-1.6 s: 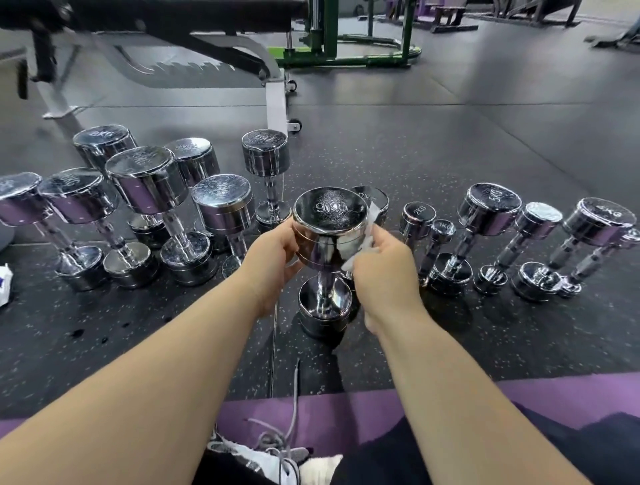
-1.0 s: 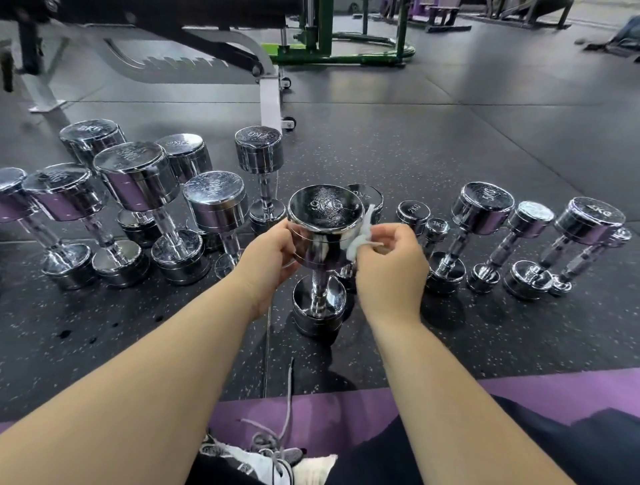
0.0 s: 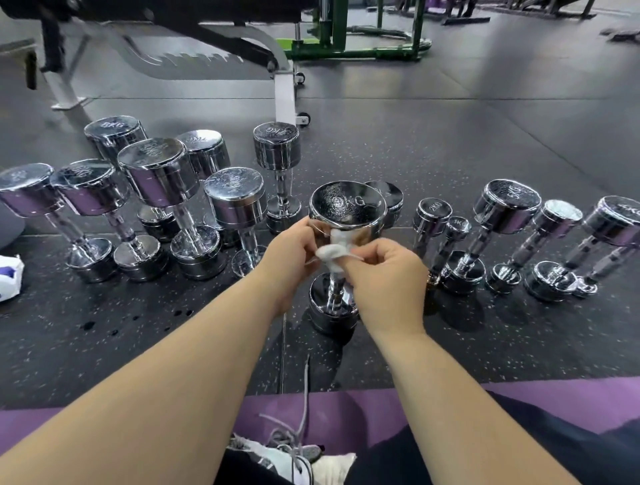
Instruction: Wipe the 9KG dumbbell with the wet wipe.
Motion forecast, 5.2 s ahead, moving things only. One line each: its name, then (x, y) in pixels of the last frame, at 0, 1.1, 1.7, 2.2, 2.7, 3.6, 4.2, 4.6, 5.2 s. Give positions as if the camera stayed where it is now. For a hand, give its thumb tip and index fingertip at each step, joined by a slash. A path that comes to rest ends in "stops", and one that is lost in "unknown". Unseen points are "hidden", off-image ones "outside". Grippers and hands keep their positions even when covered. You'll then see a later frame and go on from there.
white wet wipe: (336, 252) (334, 251) (314, 226) (315, 232) (332, 238) (311, 188) (307, 198) (322, 191) (342, 183)
left hand: (312, 255)/(333, 238) (307, 248)/(315, 243) (307, 224)/(305, 212) (307, 235)/(311, 225) (327, 242)/(331, 250) (306, 184)/(314, 191) (304, 194)/(315, 205) (309, 211)/(319, 218) (332, 183)/(347, 188)
right hand: (326, 246)/(346, 261) (373, 217)/(381, 203) (388, 218)/(381, 207) (387, 221)/(382, 208) (389, 222)/(381, 209) (390, 186)/(361, 214) (394, 188)/(355, 207) (386, 191)/(355, 207) (401, 153)/(346, 176)

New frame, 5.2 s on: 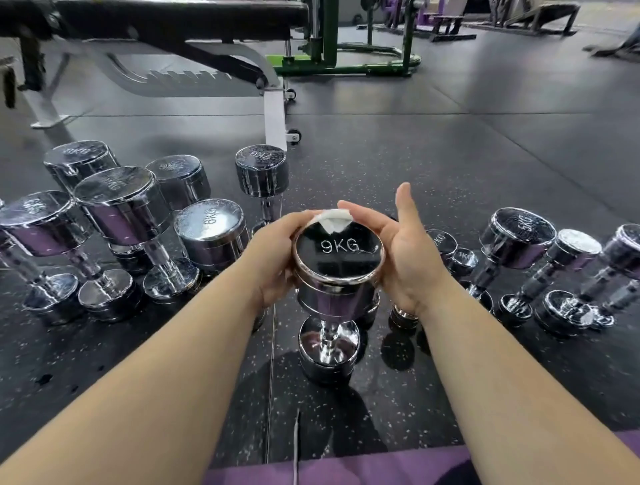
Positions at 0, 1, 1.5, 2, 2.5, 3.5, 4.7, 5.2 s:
white wet wipe: (333, 219) (376, 225) (370, 269) (364, 312) (361, 311) hidden (380, 288) (316, 318)
left hand: (321, 218)/(339, 225) (303, 218)/(317, 237) (307, 232)/(322, 240) (295, 263)/(314, 271) (325, 328)/(341, 313) (309, 270)/(324, 262) (297, 273)/(310, 280) (299, 319)/(316, 310)
right hand: (400, 186)/(337, 210) (378, 238)/(373, 241) (372, 277)/(382, 280) (353, 329)/(348, 293) (357, 321)/(349, 301) (383, 262)/(354, 269) (378, 287)/(368, 279) (330, 328)/(319, 305)

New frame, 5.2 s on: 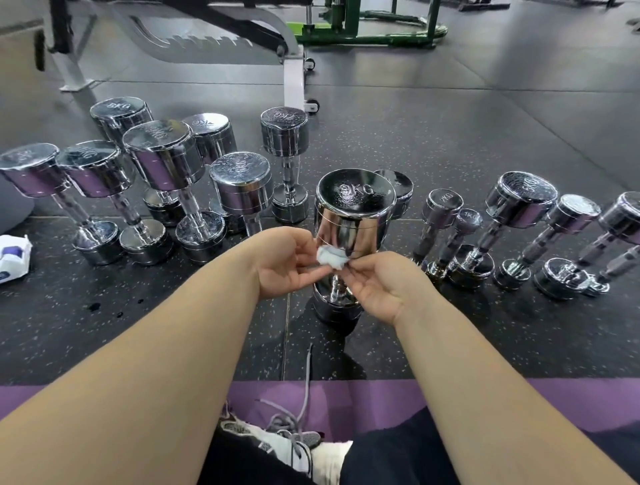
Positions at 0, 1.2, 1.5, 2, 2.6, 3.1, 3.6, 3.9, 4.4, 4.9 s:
chrome 9KG dumbbell: (347, 245) (320, 246) (270, 255) (237, 319) (239, 306) (238, 304) (241, 300) (239, 303) (239, 299) (244, 295)
white wet wipe: (332, 257) hidden hidden (174, 300) hidden hidden hidden (243, 298) (237, 288) (251, 294)
left hand: (317, 256)/(332, 249) (298, 178)/(292, 209) (245, 206)/(234, 249) (174, 299)/(180, 300) (226, 314)/(246, 292) (216, 296)/(212, 305) (232, 296)/(235, 302) (236, 300)/(241, 298) (223, 286)/(233, 290) (248, 290)/(253, 289)
right hand: (343, 267)/(334, 248) (349, 213)/(321, 197) (273, 277)/(276, 258) (235, 325)/(232, 316) (278, 271)/(274, 270) (280, 267)/(275, 267) (278, 261)/(273, 264) (280, 265)/(275, 265) (279, 255)/(274, 261) (279, 251)/(277, 259)

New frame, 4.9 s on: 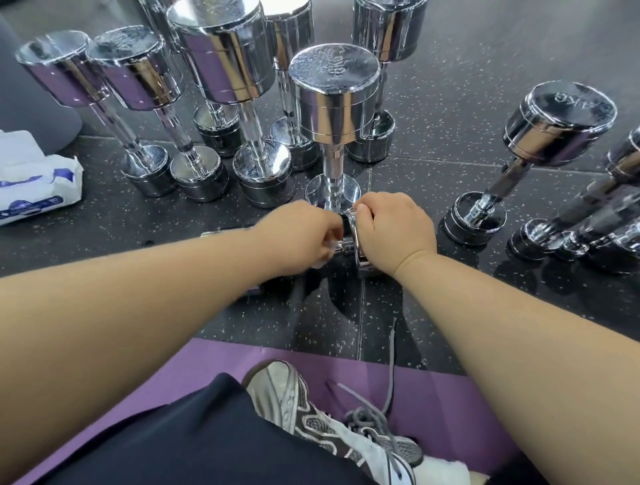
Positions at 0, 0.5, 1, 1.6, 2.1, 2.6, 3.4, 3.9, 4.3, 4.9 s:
chrome 9KG dumbbell: (316, 251) (311, 255) (313, 280) (310, 291) (309, 288) (310, 271) (329, 263) (365, 268) (365, 260) (440, 208)
white wet wipe: (326, 252) (293, 259) (338, 261) (329, 275) (321, 300) (303, 271) (341, 253) hidden hidden hidden
left hand: (323, 247)/(329, 246) (307, 249)/(319, 239) (332, 250)/(338, 240) (325, 263)/(322, 278) (319, 303)/(319, 309) (277, 265)/(280, 277) (337, 262)/(323, 261) (367, 261)/(376, 265) (370, 243)/(378, 252) (408, 95)/(452, 134)
right hand: (366, 199)/(358, 209) (368, 205)/(358, 214) (376, 254)/(367, 240) (391, 240)/(377, 246) (391, 238)/(379, 243) (383, 213)/(374, 224) (396, 211)/(393, 232) (406, 245)/(357, 293) (408, 241)/(365, 256) (472, 123)/(453, 134)

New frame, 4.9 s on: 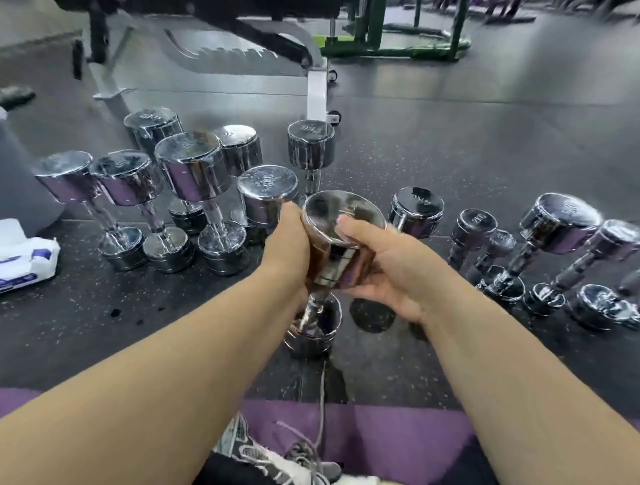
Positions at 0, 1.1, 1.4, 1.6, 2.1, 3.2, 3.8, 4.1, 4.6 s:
white wet wipe: hidden (353, 212) (343, 217) (333, 222) (350, 226) (348, 225) (349, 234) (346, 209) (368, 215)
left hand: (306, 203)/(339, 223) (329, 191)/(345, 165) (314, 239)/(307, 185) (371, 273)/(324, 192) (358, 275)/(338, 210) (360, 275)/(338, 212) (358, 276)/(337, 210) (360, 282)/(335, 210) (315, 248)/(337, 228)
right hand: (335, 221)/(335, 225) (371, 194)/(354, 169) (355, 203)/(347, 203) (347, 216)/(332, 192) (373, 215)/(346, 191) (369, 226)/(344, 196) (362, 247)/(347, 205) (365, 215)/(354, 185) (384, 224)/(385, 198)

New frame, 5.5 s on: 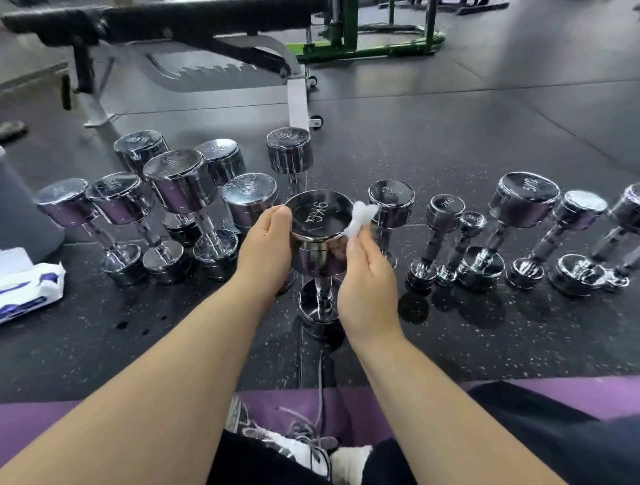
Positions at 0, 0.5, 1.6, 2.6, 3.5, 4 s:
white wet wipe: (360, 218) (346, 241) (328, 279) (298, 258) (285, 225) (299, 227)
left hand: (288, 209)/(300, 227) (286, 209)/(300, 229) (286, 204)/(308, 220) (298, 262)/(297, 262) (280, 235)/(276, 214) (306, 230)/(277, 211)
right hand: (356, 238)/(357, 218) (343, 245)/(345, 249) (321, 276)/(330, 278) (348, 251)/(350, 245) (353, 267)/(353, 254) (358, 244)/(347, 231)

